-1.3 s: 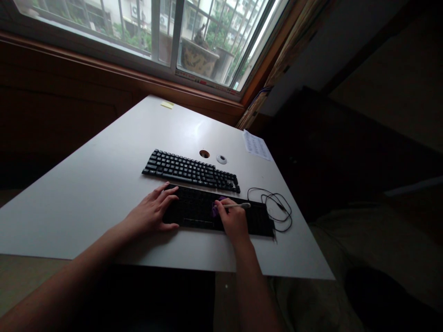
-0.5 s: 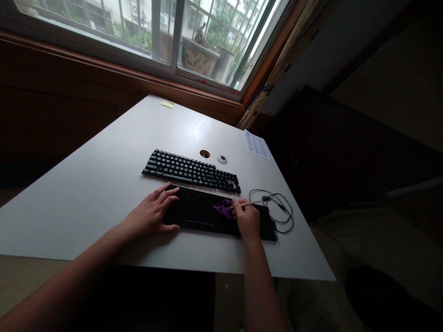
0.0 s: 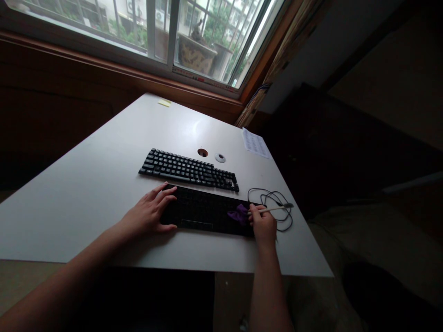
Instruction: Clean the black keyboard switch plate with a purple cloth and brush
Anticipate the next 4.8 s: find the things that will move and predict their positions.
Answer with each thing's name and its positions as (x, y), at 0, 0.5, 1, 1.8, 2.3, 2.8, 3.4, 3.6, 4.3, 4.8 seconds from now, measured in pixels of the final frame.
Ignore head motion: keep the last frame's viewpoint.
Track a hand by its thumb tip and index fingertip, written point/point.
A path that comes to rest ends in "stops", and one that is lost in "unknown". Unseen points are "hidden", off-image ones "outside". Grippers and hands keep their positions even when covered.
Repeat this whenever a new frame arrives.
purple cloth: (239, 215) (235, 216) (234, 215) (230, 214) stops
thin light-handled brush: (271, 209) (262, 216) (254, 211) (245, 205) (243, 206) (247, 206) (248, 212) (250, 214) (253, 212) (242, 210)
right hand: (250, 203)/(249, 213) (245, 207)/(243, 213) (240, 203)/(238, 211) (232, 201)/(231, 208) (231, 202)/(230, 210) (232, 203)/(232, 212) (230, 206)/(229, 214) (233, 206)/(231, 213) (236, 207)/(234, 215) (227, 204)/(226, 211)

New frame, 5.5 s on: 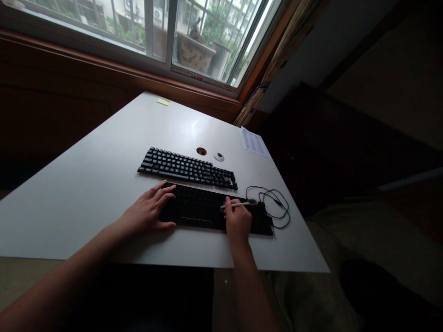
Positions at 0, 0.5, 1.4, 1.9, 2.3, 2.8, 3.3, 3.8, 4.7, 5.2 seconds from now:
thin light-handled brush: (239, 205) (250, 206) (244, 202) (240, 196) (240, 194) (241, 196) (241, 197) (244, 197) (250, 204) (245, 200)
right hand: (228, 198)/(225, 207) (238, 199)/(235, 209) (228, 197)/(227, 204) (228, 194)/(227, 202) (227, 192)/(227, 201) (228, 193)/(227, 201) (227, 193)/(227, 200) (231, 194)/(230, 205) (236, 197)/(234, 206) (230, 197)/(230, 203)

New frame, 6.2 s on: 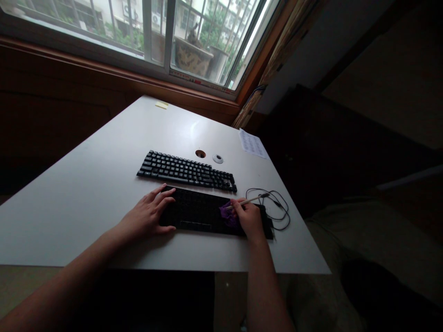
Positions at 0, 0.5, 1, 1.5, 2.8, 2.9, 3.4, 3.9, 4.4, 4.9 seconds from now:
purple cloth: (228, 215) (225, 213) (229, 212) (226, 211) (200, 203) stops
thin light-handled brush: (248, 201) (242, 202) (255, 202) (235, 198) (219, 194) stops
right hand: (232, 199)/(231, 206) (225, 201)/(225, 206) (239, 197)/(237, 205) (232, 203)/(231, 206) (206, 189)/(206, 198) (205, 189)/(206, 200) stops

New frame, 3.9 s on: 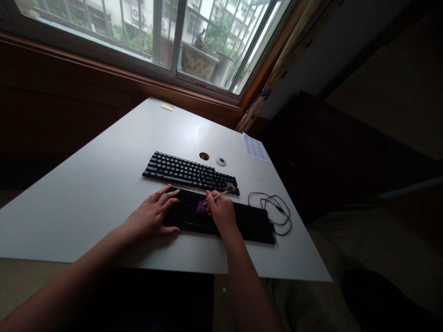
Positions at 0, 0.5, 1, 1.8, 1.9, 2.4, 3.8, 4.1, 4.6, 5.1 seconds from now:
purple cloth: (202, 207) (203, 208) (202, 207) (203, 206) (202, 206) (205, 208) (204, 204) (203, 203) (204, 206) (230, 214)
thin light-handled brush: (219, 195) (221, 196) (221, 197) (221, 196) (221, 197) (225, 197) (222, 196) (221, 195) (223, 198) (257, 209)
right hand: (207, 192)/(208, 205) (208, 192)/(209, 206) (209, 192)/(209, 205) (208, 192)/(209, 205) (209, 192)/(209, 205) (214, 194)/(213, 207) (210, 190)/(210, 202) (210, 190)/(210, 201) (211, 193)/(211, 205) (244, 201)/(243, 213)

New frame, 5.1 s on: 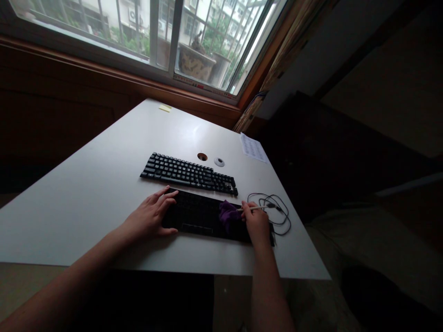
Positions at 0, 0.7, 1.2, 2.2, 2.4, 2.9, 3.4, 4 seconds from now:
purple cloth: (228, 214) (239, 217) (233, 219) (236, 216) (238, 216) (236, 216) (232, 216) (228, 213)
thin light-handled brush: (255, 208) (287, 218) (254, 203) (258, 198) (261, 200) (258, 203) (248, 197) (246, 197)
right hand: (242, 201)/(241, 212) (270, 205)/(265, 215) (240, 196)/(237, 206) (241, 197)/(240, 202) (245, 199)/(246, 203) (243, 201)/(242, 204) (231, 199)/(230, 201) (231, 198)/(229, 201)

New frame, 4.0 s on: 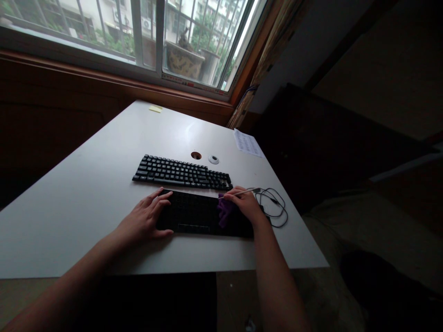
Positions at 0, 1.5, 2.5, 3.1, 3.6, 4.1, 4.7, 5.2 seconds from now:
purple cloth: (224, 210) (205, 209) (197, 205) (178, 203) (188, 203) (181, 206) (186, 201) (193, 201)
thin light-handled brush: (241, 193) (214, 185) (212, 185) (185, 182) (204, 184) (191, 186) (211, 191) (233, 198)
left hand: (169, 229)/(170, 207) (170, 230)/(171, 207) (167, 229)/(178, 217) stops
right hand: (225, 195)/(225, 198) (197, 189)/(197, 192) (195, 189)/(194, 191) (168, 186)/(167, 187) (188, 189)/(187, 191) (172, 191)/(169, 191) (193, 193)/(193, 195) (218, 197)/(217, 206)

